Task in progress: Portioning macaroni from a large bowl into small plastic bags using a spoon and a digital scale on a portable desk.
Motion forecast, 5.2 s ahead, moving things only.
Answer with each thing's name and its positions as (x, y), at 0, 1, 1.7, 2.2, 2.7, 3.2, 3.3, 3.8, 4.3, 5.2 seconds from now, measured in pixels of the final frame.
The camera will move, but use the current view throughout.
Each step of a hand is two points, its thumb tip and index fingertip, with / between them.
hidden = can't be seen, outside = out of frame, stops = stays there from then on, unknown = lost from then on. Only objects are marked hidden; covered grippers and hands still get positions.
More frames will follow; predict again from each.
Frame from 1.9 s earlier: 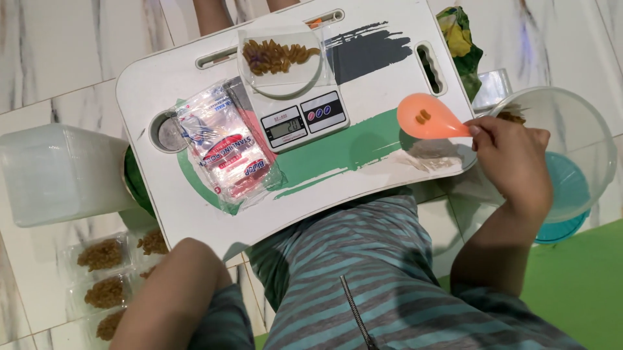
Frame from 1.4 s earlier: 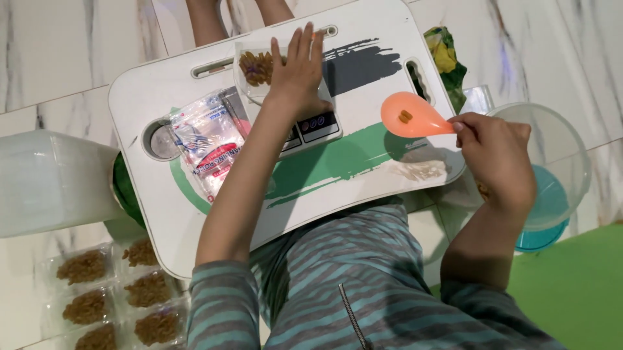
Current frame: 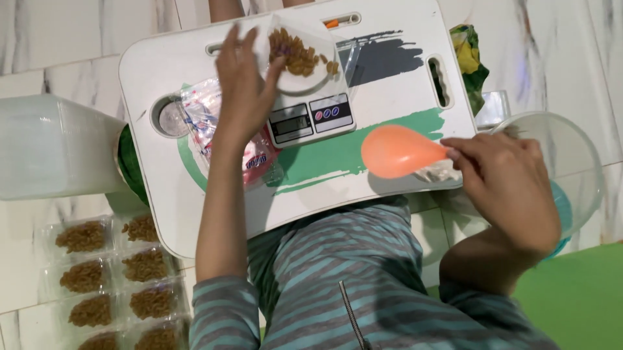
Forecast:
orange plastic spoon: (403, 152) (552, 148) (504, 179) stops
small clear bag of macaroni: (297, 55) (298, 47) (298, 47) (312, 69) (312, 170) (307, 147) (311, 147) (308, 140) (308, 148) (314, 159)
left hand: (288, 64)/(261, 31) (255, 138)/(225, 109) (257, 142)/(227, 112) (266, 150)/(227, 113) (316, 197)/(307, 171) (303, 174)/(297, 159) (304, 173)/(299, 162) (308, 164)/(291, 153) (308, 168)/(296, 163) (311, 165)/(305, 162)
right hand: (456, 158)/(445, 146) (563, 193)/(553, 169) (394, 97)/(395, 97) (341, 72)/(347, 69) (325, 152)/(332, 87) (313, 173)/(318, 161) (313, 177)/(318, 163) (314, 172)/(316, 157) (312, 166)/(318, 165) (308, 181)/(315, 178)

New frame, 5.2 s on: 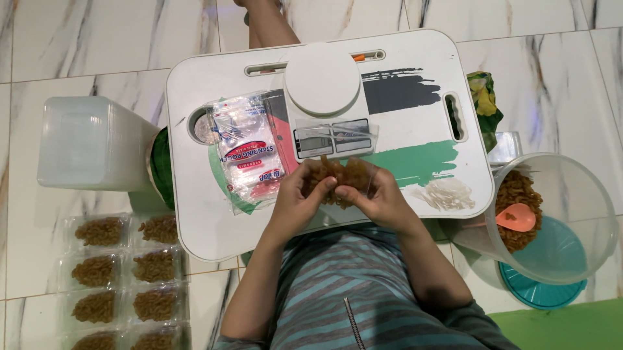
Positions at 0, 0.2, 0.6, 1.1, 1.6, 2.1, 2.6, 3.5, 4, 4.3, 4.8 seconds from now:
small clear bag of macaroni: (340, 176) (343, 179) (339, 175) (344, 172) (348, 179) (348, 184) (350, 184) (353, 195) (353, 197) (356, 199) (352, 204)
left hand: (338, 181)/(332, 178) (341, 185)/(335, 182) (341, 179)/(330, 178) (354, 194)/(339, 177) (354, 185)/(335, 174) (345, 177)/(337, 174) (346, 176)/(339, 173) (353, 178)/(348, 175) (347, 173)/(346, 173) (355, 181)/(349, 174) (354, 188)/(347, 178)
right hand: (334, 195)/(340, 193) (336, 199)/(341, 193) (341, 186)/(345, 183) (348, 175)/(347, 167) (346, 170)/(348, 167) (352, 167)/(347, 168) (349, 173)/(349, 163) (352, 183)/(355, 172) (349, 171)/(348, 167) (351, 169)/(352, 168) (357, 175)/(353, 175)

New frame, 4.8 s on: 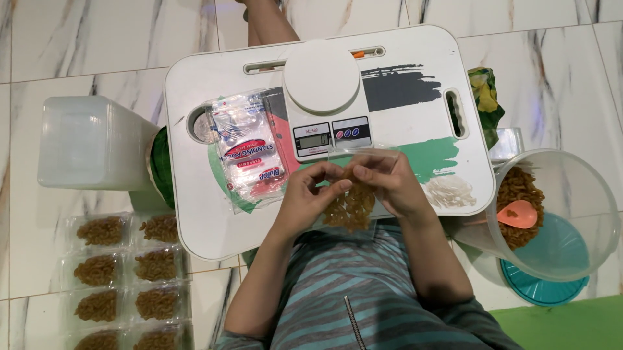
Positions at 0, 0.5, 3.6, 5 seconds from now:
small clear bag of macaroni: (350, 200) (352, 185) outside outside
left hand: (352, 184)/(345, 175) (344, 168)/(340, 160) (103, 337)/outside (261, 195)/(239, 174)
right hand: (356, 171)/(351, 171) (361, 150)/(354, 146) (393, 121)/(387, 114) (265, 183)/(263, 184)

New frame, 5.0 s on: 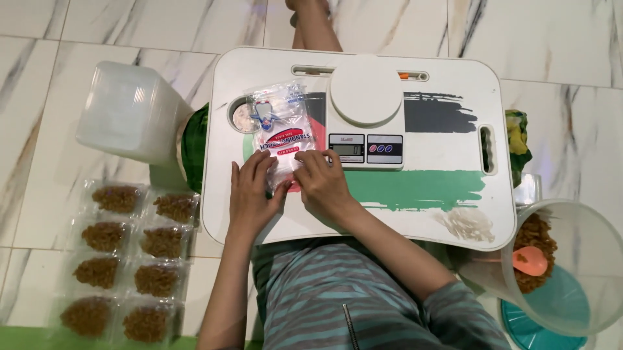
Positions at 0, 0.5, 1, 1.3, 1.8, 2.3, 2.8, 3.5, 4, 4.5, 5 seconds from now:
small empty clear plastic bag: hidden (329, 197) (374, 176) (390, 180) (389, 181) (392, 180) (378, 159) (379, 179) (371, 174) (365, 170) (355, 185)
left hand: (291, 185)/(275, 160) (289, 193)/(275, 160) (371, 217)/(359, 194) (371, 219)/(366, 201) (368, 221)/(367, 209) (369, 219)/(370, 211) (370, 204)/(365, 209) (324, 178)/(334, 176) (370, 204)/(371, 195) (371, 212)/(364, 198) (372, 221)/(366, 210)
right hand: (301, 173)/(298, 173) (348, 199)/(354, 201) (363, 204)/(370, 210) (364, 215)/(374, 221) (363, 231)/(373, 216) (372, 224)/(377, 216) (379, 200)/(378, 190) (429, 184)/(419, 178) (367, 207)/(377, 183) (369, 218)/(375, 197) (371, 228)/(374, 210)

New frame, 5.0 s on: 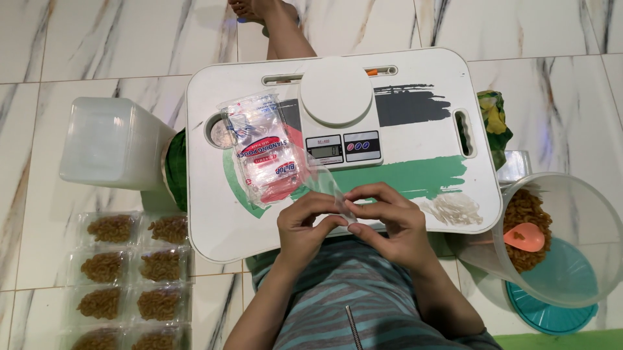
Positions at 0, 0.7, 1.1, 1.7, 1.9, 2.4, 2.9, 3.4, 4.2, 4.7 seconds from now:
small empty clear plastic bag: (327, 185) (314, 192) (318, 186) (325, 192) (328, 186) (362, 185) (368, 192) (370, 189) (367, 195) (362, 195)
left hand: (350, 217)/(342, 208) (346, 204)/(338, 216) (352, 203)/(347, 212) (361, 209)/(357, 222) (362, 212)/(357, 220) (341, 179)/(334, 177) (328, 177)/(318, 172) (324, 180)/(328, 170) (325, 186)/(325, 175) (315, 175)/(316, 177)
right hand: (348, 225)/(347, 207) (349, 201)/(345, 199) (365, 189)/(359, 188) (365, 196)/(354, 191) (355, 210)/(338, 184) (386, 197)/(388, 157) (389, 219)/(377, 179) (394, 222)/(381, 182) (396, 226)/(385, 186) (388, 224)/(379, 180)

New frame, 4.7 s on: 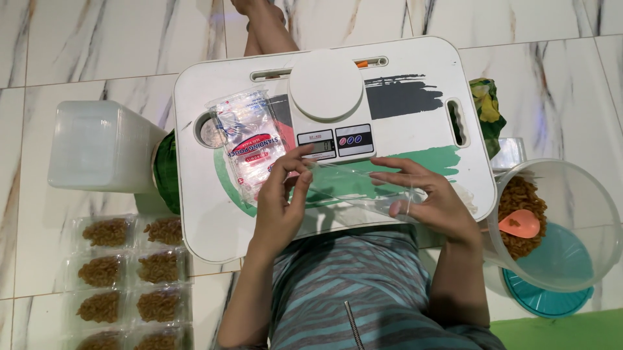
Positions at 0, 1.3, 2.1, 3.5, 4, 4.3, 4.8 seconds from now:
orange plastic spoon: (519, 224) (519, 224) (519, 224) (537, 221) (527, 228) (497, 249) (535, 223)
small empty clear plastic bag: (355, 189) (357, 189) (383, 199) (337, 196) (335, 193) stops
left hand: (306, 171)/(307, 173) (311, 186)/(312, 182) (370, 201)/(378, 172) (341, 208)/(337, 168) (339, 208)/(334, 169) stops
right hand: (382, 217)/(372, 173) (386, 206)/(373, 173) (415, 199)/(397, 196) (539, 220)/(549, 236) (531, 232)/(555, 248) (522, 254)/(515, 257) (564, 245)/(563, 248)

